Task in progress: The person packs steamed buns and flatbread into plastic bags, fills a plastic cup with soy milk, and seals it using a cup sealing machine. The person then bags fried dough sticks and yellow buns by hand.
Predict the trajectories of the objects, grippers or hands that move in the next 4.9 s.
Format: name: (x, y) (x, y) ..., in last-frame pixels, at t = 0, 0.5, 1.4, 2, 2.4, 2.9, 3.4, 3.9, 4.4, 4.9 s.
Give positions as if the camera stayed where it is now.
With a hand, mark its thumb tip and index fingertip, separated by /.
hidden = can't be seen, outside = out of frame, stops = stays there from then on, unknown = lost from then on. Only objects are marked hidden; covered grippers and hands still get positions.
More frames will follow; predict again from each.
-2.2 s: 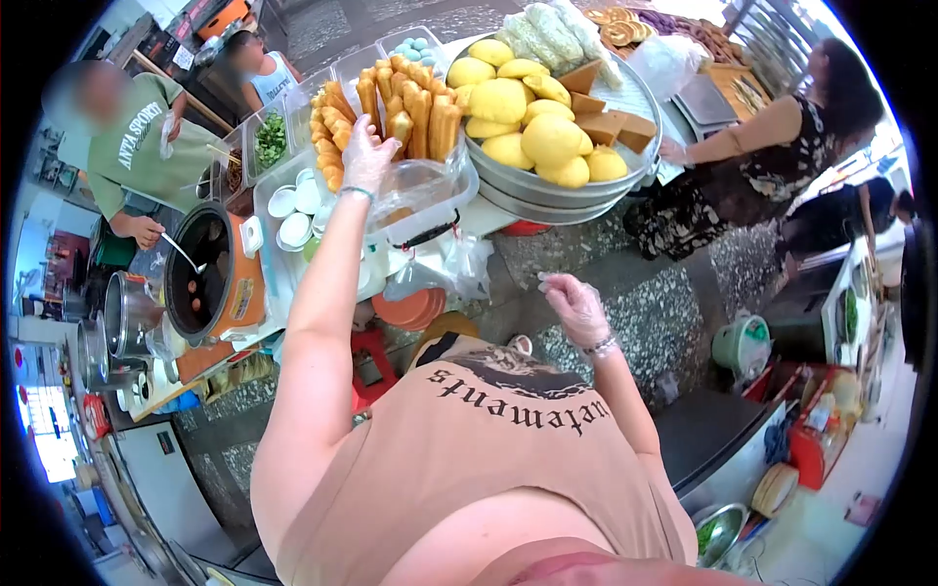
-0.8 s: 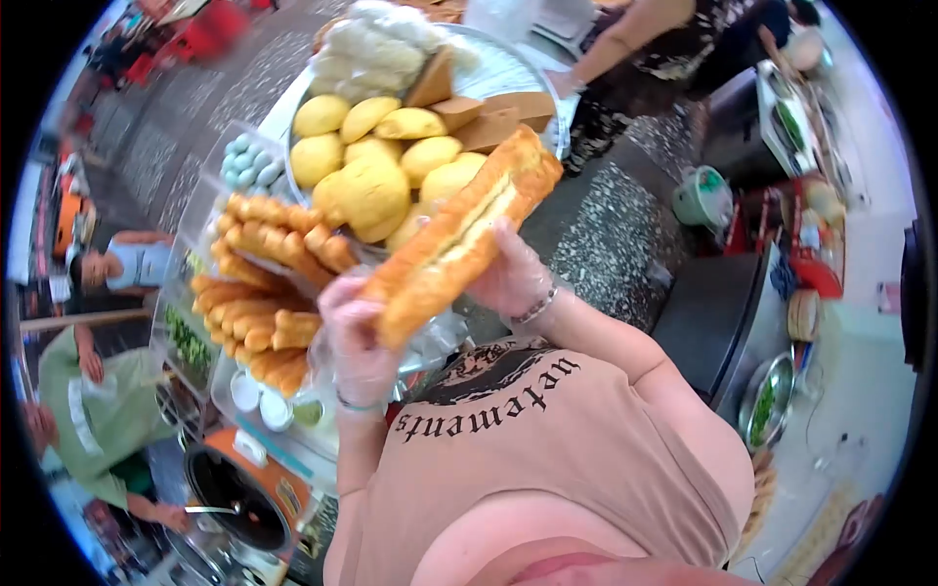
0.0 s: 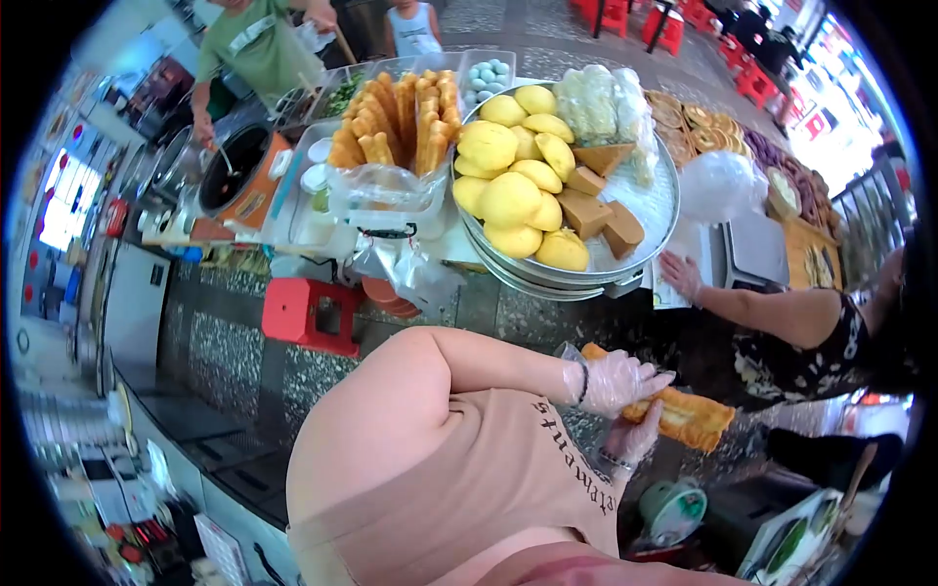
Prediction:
fried dough stick: (663, 404) (691, 389) (775, 501) (842, 391) (830, 330) (819, 280) (808, 272) (804, 265) (816, 249) (803, 255)
cleaver with black handle: hidden hidden (833, 273) (833, 273) (833, 273) (832, 265) (831, 264) (806, 266) (837, 254) (831, 264)
left hand: (616, 413)/(667, 372) (664, 384)/(697, 336) (753, 495)/(782, 473) (828, 410)/(831, 393) (829, 356)/(824, 343) (823, 302)/(816, 294) (812, 284)/(802, 273) (807, 287)/(800, 279) (820, 251)/(808, 245) (807, 264)/(793, 247)
right hand: (661, 405)/(657, 388) (696, 387)/(701, 370) (773, 498)/(772, 495) (844, 401)/(838, 394) (848, 325)/(845, 323) (833, 285)/(832, 277) (836, 277)/(833, 274) (813, 276)/(811, 274) (840, 271)/(839, 260) (823, 267)/(821, 256)

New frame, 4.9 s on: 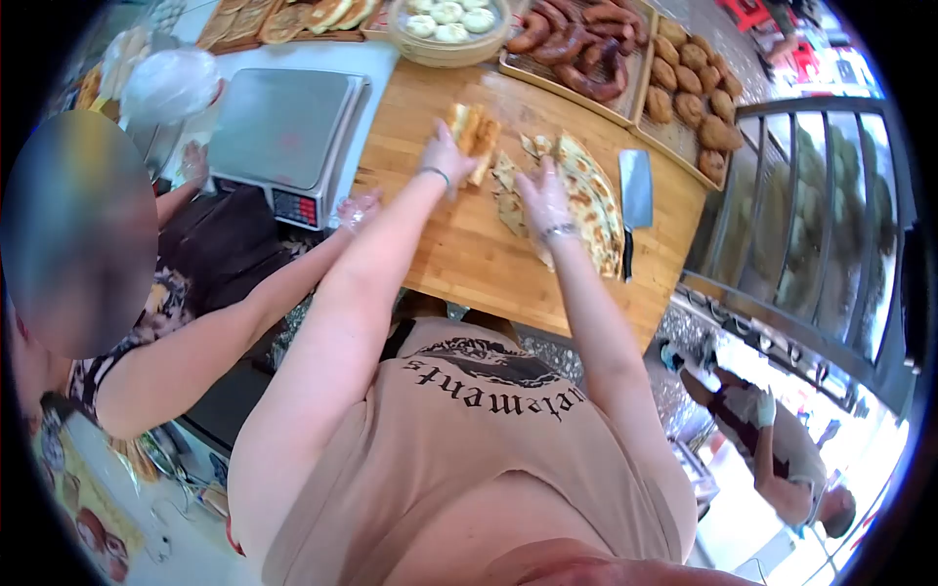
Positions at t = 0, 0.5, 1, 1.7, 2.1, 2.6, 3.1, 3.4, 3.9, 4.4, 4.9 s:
fried dough stick: (472, 139) (453, 157) (466, 161) (461, 378) (268, 503) (157, 462) (88, 355) (67, 272) (55, 193) (72, 149) (60, 159)
clear plastic bag: hidden (149, 92) (125, 101) (228, 448) (239, 499) (162, 471) (85, 378) (62, 304) (42, 230) (59, 172) (54, 165)
left hand: (480, 162)/(436, 121) (206, 59)/(200, 52) (223, 11)/outside (118, 446)/(77, 376) (226, 504)/(206, 495) (199, 473)/(164, 474) (98, 408)/(90, 402) (77, 333)/(74, 331) (52, 262)/(53, 259) (57, 188)/(64, 189) (53, 171)/(56, 170)
right hand: (516, 179)/(543, 158) (447, 157)/(491, 119) (469, 155)/(494, 130) (410, 309)/(336, 282) (262, 510)/(218, 481) (151, 460)/(150, 455) (82, 353)/(78, 336) (59, 264)/(64, 256) (53, 197)/(53, 179) (71, 149)/(74, 134) (62, 156)/(68, 148)

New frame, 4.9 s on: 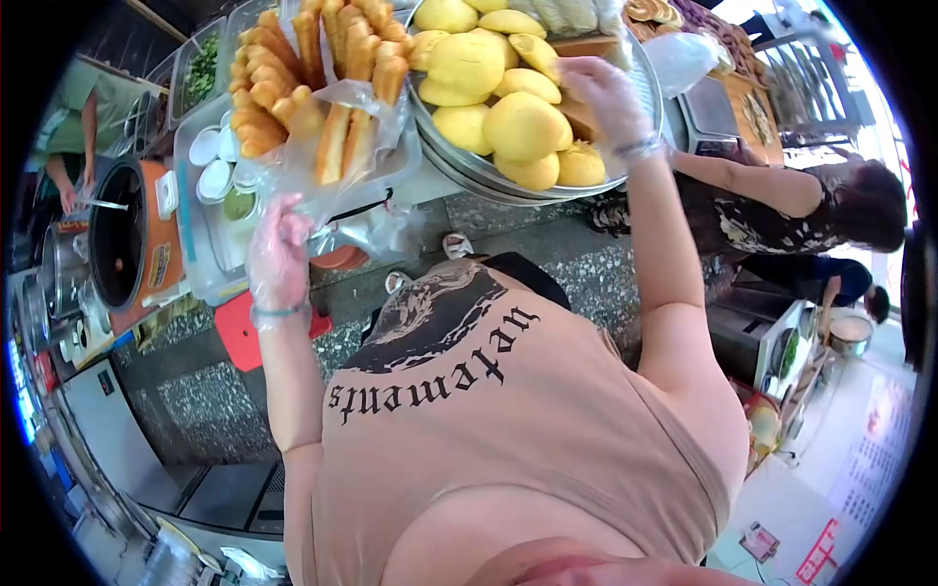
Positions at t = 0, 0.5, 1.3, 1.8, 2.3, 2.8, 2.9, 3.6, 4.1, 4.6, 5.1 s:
fried dough stick: (343, 144) (358, 135) (361, 108) (297, 154) (211, 476) (200, 547) (189, 531) (99, 434) (96, 349) (98, 327) (88, 318)
clear plastic bag: (334, 154) (350, 144) (365, 110) (308, 156) (214, 475) (196, 541) (185, 526) (99, 433) (96, 350) (98, 328) (88, 318)
yellow steamed bun: (536, 56) (536, 56) (517, 9) (462, 44) (225, 323) (161, 516) (153, 496) (89, 418) (84, 337) (81, 315) (76, 300)
left hand: (275, 210)/(296, 201) (287, 208)/(305, 212) (266, 150)/(284, 138) (165, 101)/(199, 75) (150, 486)/(144, 455) (188, 554)/(181, 541) (178, 543)/(173, 530) (94, 437)/(94, 427) (96, 338)/(99, 341) (107, 302)/(111, 302) (94, 301)/(98, 300)
right hand: (563, 76)/(559, 66) (451, 83)/(450, 38) (517, 8)/outside (499, 29)/(443, 32) (238, 254)/(210, 298) (147, 489)/(157, 501) (142, 470)/(149, 484) (86, 409)/(87, 404) (81, 335)/(86, 327) (72, 315)/(80, 304) (67, 301)/(76, 290)

